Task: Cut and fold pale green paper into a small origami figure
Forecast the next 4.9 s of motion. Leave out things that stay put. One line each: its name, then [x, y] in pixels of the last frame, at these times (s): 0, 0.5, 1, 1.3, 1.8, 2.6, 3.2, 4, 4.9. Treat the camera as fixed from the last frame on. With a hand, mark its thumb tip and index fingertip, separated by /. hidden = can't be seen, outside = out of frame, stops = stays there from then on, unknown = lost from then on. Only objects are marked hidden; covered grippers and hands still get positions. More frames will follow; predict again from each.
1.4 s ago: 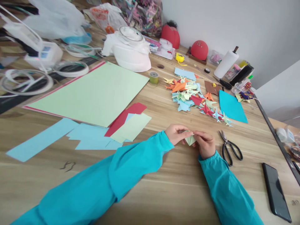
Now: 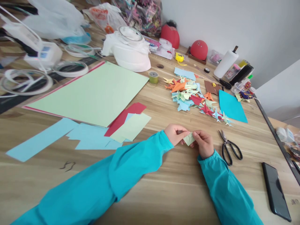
left hand: [191, 133]/[191, 136] [192, 137]/[190, 136] [193, 138]/[189, 139] [191, 138]/[189, 139] [193, 138]/[189, 139] [193, 138]/[190, 139] [191, 139]/[188, 142] [193, 135]/[190, 138] [193, 136]/[188, 140]
right hand: [193, 133]/[191, 137] [194, 133]/[192, 138] [190, 135]/[190, 139] [192, 134]/[192, 140] [196, 132]/[194, 141] [192, 135]/[194, 141] [193, 134]/[194, 144] [195, 134]/[193, 141] [192, 135]/[191, 142]

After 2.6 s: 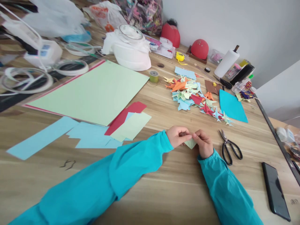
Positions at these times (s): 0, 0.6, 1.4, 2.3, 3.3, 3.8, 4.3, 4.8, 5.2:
small folded pale green paper: [190, 142] [190, 143] [190, 141] [189, 143] [190, 141] [191, 138] [190, 137] [188, 138] [191, 136]
left hand: [194, 137]/[190, 139] [191, 139]/[188, 141] [194, 135]/[190, 138] [193, 135]/[188, 140] [194, 134]/[185, 138] [192, 137]/[193, 127] [193, 131]/[191, 131] [192, 130]/[189, 129] [190, 129]/[188, 128]

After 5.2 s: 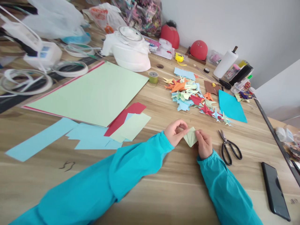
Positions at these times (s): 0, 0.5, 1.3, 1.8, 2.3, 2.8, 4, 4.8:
small folded pale green paper: [190, 137] [189, 136] [190, 132] [191, 135] [188, 137] [189, 137] [192, 129] [192, 128]
left hand: [190, 130]/[187, 128] [194, 143]/[189, 135] [188, 134]/[185, 138] [192, 131]/[189, 128] [191, 133]/[191, 132] [191, 131]/[191, 131] [188, 131]/[190, 131] [189, 133]/[192, 131]
right hand: [196, 131]/[191, 137] [198, 131]/[189, 133] [193, 133]/[194, 131] [189, 138]/[188, 138] [192, 134]/[189, 134] [193, 134]/[190, 133] [194, 138]/[192, 129] [195, 133]/[195, 133]

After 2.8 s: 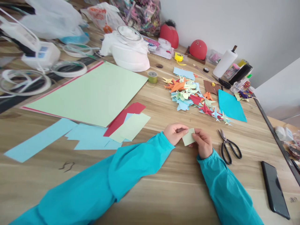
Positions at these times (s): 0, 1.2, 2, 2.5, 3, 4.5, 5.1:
small folded pale green paper: [188, 137] [191, 129] [192, 128] [191, 130] stops
left hand: [190, 131]/[190, 131] [188, 131]/[190, 131] [188, 133]/[191, 131] [191, 139]/[188, 137] [190, 141]/[189, 139] [194, 139]/[189, 133] [193, 141]/[190, 134]
right hand: [193, 133]/[190, 132] [193, 138]/[192, 129] [195, 133]/[194, 132] [195, 132]/[196, 131] [194, 132]/[197, 132] [195, 131]/[198, 127] [195, 131]/[199, 127]

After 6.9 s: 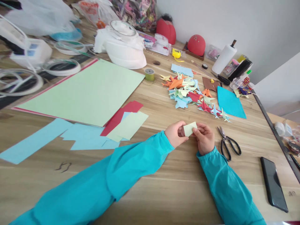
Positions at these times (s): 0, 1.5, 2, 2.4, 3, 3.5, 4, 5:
left hand: [190, 140]/[187, 131] [192, 134]/[190, 137] [191, 135]/[190, 136] [191, 137]/[190, 137] [192, 138]/[190, 138] [191, 127]/[186, 129] [189, 123]/[182, 131] [190, 124]/[187, 123]
right hand: [194, 129]/[196, 124] [191, 131]/[192, 133] [193, 130]/[193, 135] [189, 133]/[190, 134] [192, 130]/[193, 138] [188, 134]/[188, 135] [185, 134]/[185, 140] [190, 132]/[190, 136]

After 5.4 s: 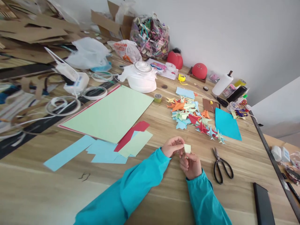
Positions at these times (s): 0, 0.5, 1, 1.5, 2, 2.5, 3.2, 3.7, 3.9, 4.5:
left hand: [185, 145]/[184, 144] [183, 140]/[182, 142] [186, 143]/[182, 149] [188, 144]/[182, 149] [187, 143]/[181, 152] [185, 141]/[181, 150] [186, 144]/[182, 142] [186, 144]/[183, 142] [185, 143]/[183, 143] [184, 142]/[182, 143]
right hand: [185, 153]/[183, 155] [184, 153]/[184, 157] [181, 153]/[181, 159] [183, 152]/[183, 157] [183, 153]/[183, 159] [182, 153]/[183, 160] [186, 151]/[187, 151] [186, 151]/[189, 143] [187, 151]/[190, 144] [187, 153]/[184, 151]

